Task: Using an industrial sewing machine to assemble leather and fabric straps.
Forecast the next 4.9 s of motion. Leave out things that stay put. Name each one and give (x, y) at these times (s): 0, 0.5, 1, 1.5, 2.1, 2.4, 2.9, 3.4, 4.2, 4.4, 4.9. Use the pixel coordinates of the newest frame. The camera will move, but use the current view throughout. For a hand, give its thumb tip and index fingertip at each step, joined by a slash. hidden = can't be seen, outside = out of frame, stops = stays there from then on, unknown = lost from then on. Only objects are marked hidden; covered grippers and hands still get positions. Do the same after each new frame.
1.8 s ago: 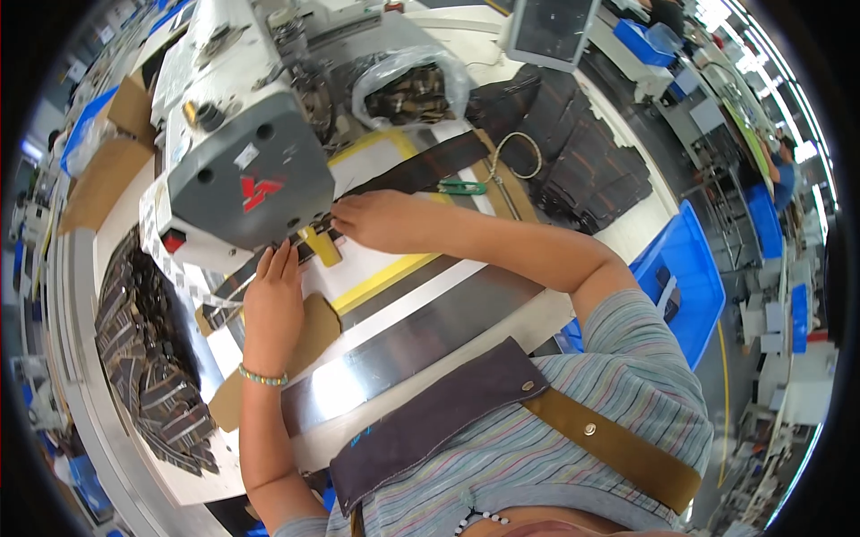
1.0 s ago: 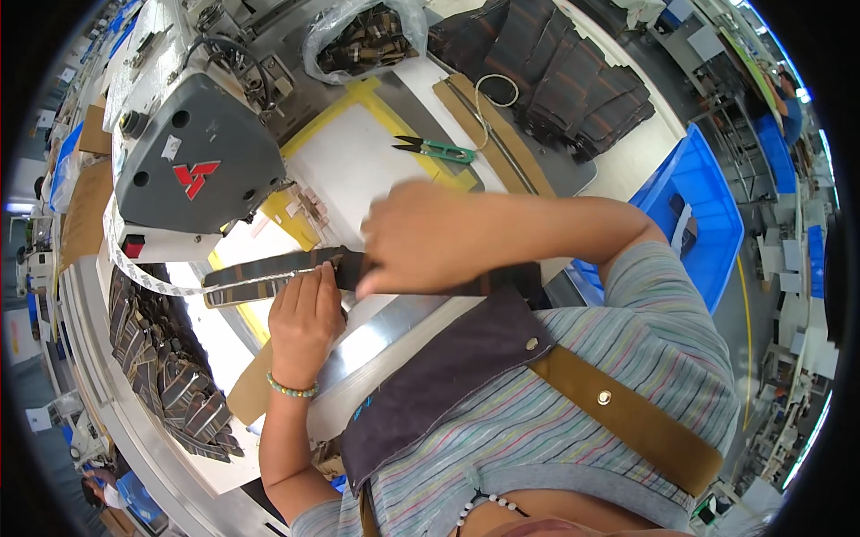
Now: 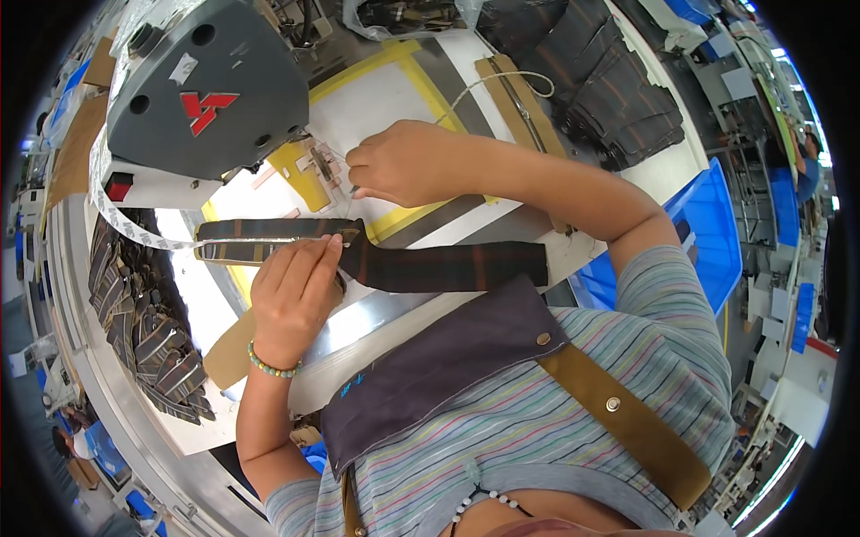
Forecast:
dark plaid fabric strap with zipper: (363, 255) (381, 216) (362, 219) (334, 252) (286, 399) (262, 296) (265, 250) (267, 220) (273, 203) (277, 201) (275, 208)
green thread snips: (356, 189) (386, 155) (372, 163) (410, 117) (451, 74) stops
left hand: (324, 264)/(334, 237) (348, 239)/(357, 201) (327, 223)/(341, 202) (275, 249)/(284, 205) (113, 442)/(130, 453) (89, 351)/(107, 359) (243, 235)/(245, 218) (267, 209)/(263, 205) (270, 192)/(270, 186) (272, 199)/(254, 177) (266, 214)/(252, 191)
right hand: (364, 203)/(367, 184) (388, 170)/(394, 148) (381, 175)/(390, 155) (395, 124)/(397, 110) (321, 357)/(330, 379) (380, 263)/(382, 261) (289, 232)/(295, 231) (358, 166)/(339, 145) (367, 177)/(337, 168) (364, 193)/(336, 182) (364, 190)/(339, 182)

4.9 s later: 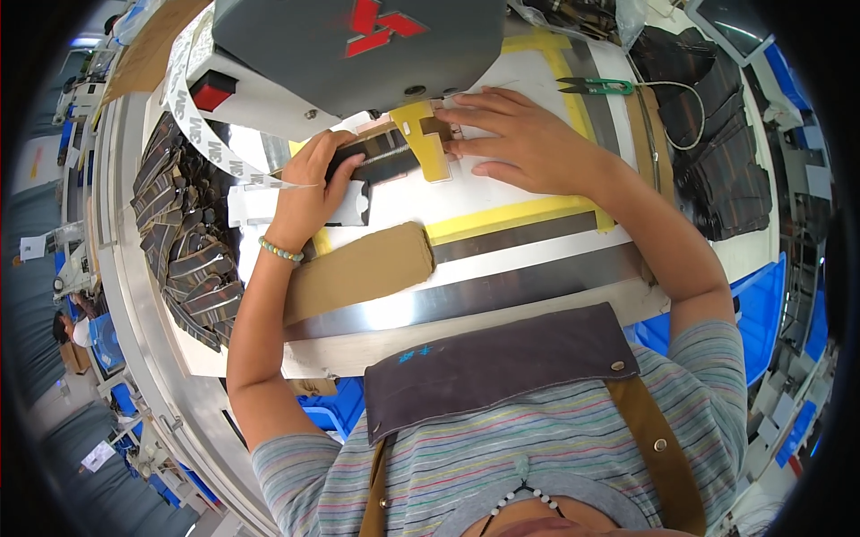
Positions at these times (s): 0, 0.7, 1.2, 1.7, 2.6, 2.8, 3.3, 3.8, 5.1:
dark plaid fabric strap with zipper: (372, 158) (376, 147) (375, 150) (371, 150) (389, 155) (393, 156) (397, 153) (397, 155) (373, 155)
left hand: (359, 161)/(350, 132) (365, 143)/(367, 132) (359, 142)/(362, 131) (350, 141)/(352, 130) (384, 182)/(382, 146) (398, 195)/(388, 149) (393, 199)/(387, 148) (397, 200)/(387, 148) (396, 205)/(393, 152)
right hand: (475, 169)/(451, 152) (481, 160)/(457, 147) (479, 158)/(451, 147) (477, 156)/(449, 147) (478, 158)/(448, 146) (478, 156)/(452, 146) (479, 175)/(450, 137) (473, 174)/(451, 135) (475, 167)/(454, 147)

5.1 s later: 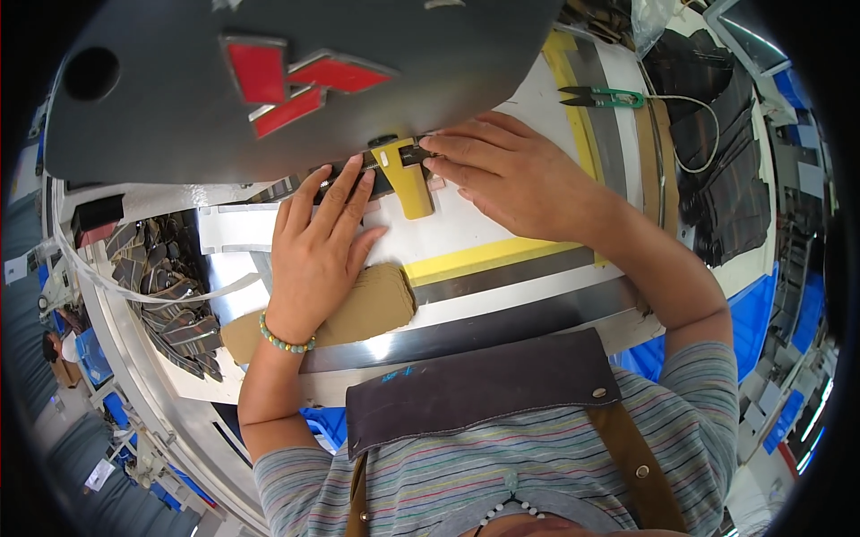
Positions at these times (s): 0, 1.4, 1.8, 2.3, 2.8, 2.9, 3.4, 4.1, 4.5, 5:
right hand: (460, 188)/(436, 165) (476, 168)/(453, 144) (469, 189)/(439, 161) (472, 176)/(442, 151) (575, 27)/(568, 10) (568, 22)/(565, 8) (511, 98)/(506, 92) (478, 163)/(448, 158) (480, 164)/(448, 159) (502, 132)/(475, 121)

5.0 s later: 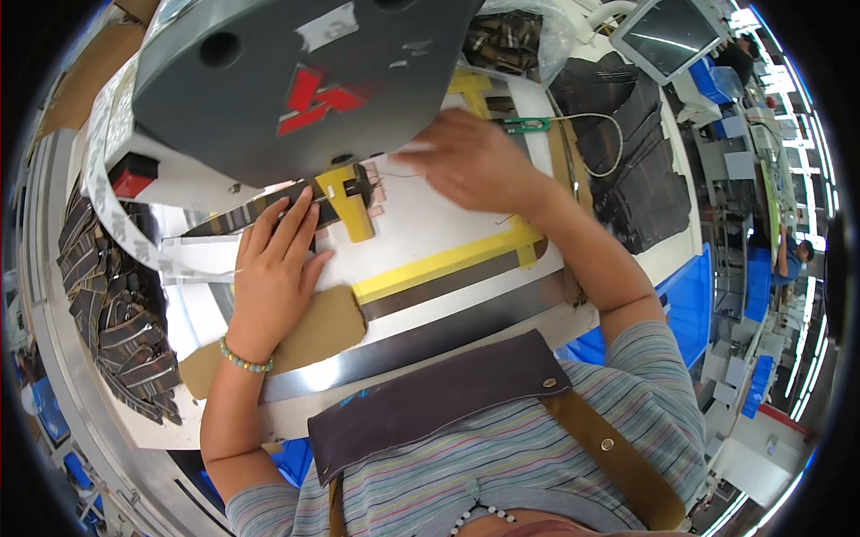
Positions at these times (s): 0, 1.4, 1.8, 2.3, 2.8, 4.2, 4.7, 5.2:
dark plaid fabric strap with zipper: (296, 204) (276, 209) (276, 209) (249, 215) (256, 211) (235, 207) (235, 204) (293, 203)
small dark fabric tab: hidden (358, 303) (393, 288) (345, 189) (354, 192) (363, 183) stops
left hand: (320, 254)/(311, 205) (358, 261)/(362, 247) (369, 260)/(388, 257) (334, 231)/(336, 194) (351, 244)/(352, 191) (348, 211)/(345, 163) (348, 213)/(348, 164) (258, 255)/(267, 207)
right hand: (428, 165)/(405, 157) (385, 263)/(376, 255) (413, 275)/(395, 270) (378, 195)/(374, 186) (393, 194)/(386, 183) (397, 163)/(389, 131) (399, 168)/(396, 140) (490, 167)/(478, 131)

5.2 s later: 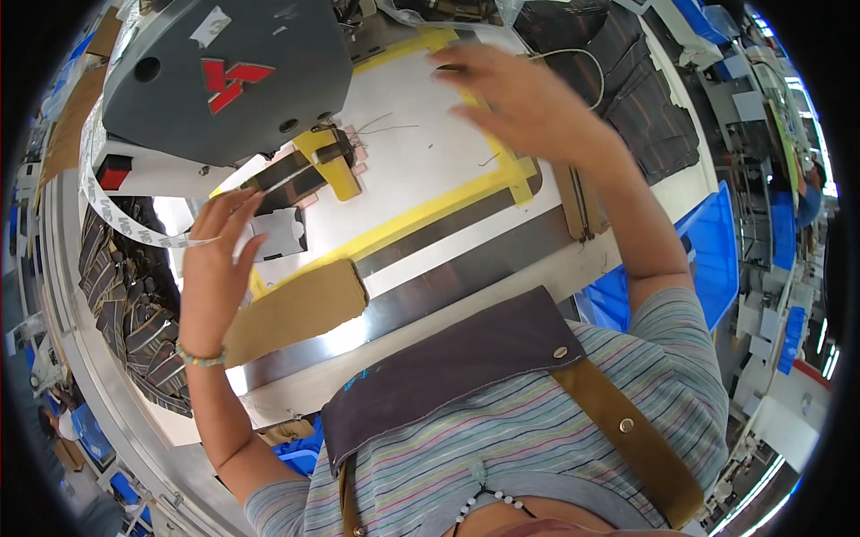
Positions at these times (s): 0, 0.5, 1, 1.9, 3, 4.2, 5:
dark plaid fabric strap with zipper: (282, 185) (264, 192) (284, 191) (369, 193) (372, 195) (361, 194) (344, 164)
left hand: (258, 239)/(258, 193) (232, 239)/(223, 231) (374, 269)/(372, 234) (352, 204)/(347, 162) (358, 198)/(348, 161) (335, 200)/(326, 157) (316, 172)/(303, 138)
right hand: (463, 115)/(446, 84) (471, 150)/(454, 136) (380, 161)/(374, 167) (367, 125)/(376, 119) (407, 144)/(368, 157) (403, 147)/(367, 158) (380, 113)/(348, 119)

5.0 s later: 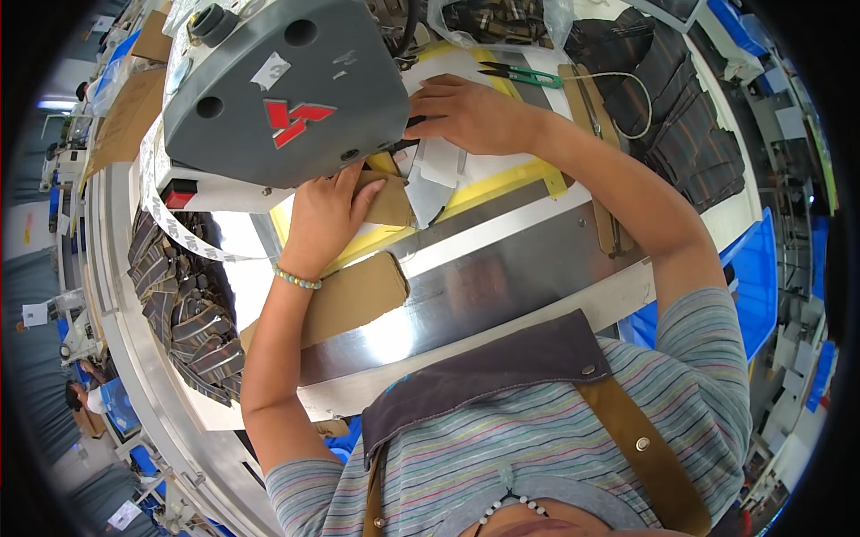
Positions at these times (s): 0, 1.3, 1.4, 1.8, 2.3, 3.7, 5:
dark plaid fabric strap with zipper: (400, 181) (408, 213) (409, 213) (408, 213) (419, 208) (421, 219) (419, 219)
left hand: (373, 187)/(360, 154) (389, 212)/(373, 183) (387, 208)/(370, 178) (385, 202)/(370, 179) (388, 170)/(373, 182) (398, 193)/(390, 158) (385, 212)/(377, 167)
right hand: (435, 133)/(404, 137) (461, 154)/(413, 137) (462, 143)/(417, 123) (459, 140)/(429, 130) (445, 180)/(412, 176) stops

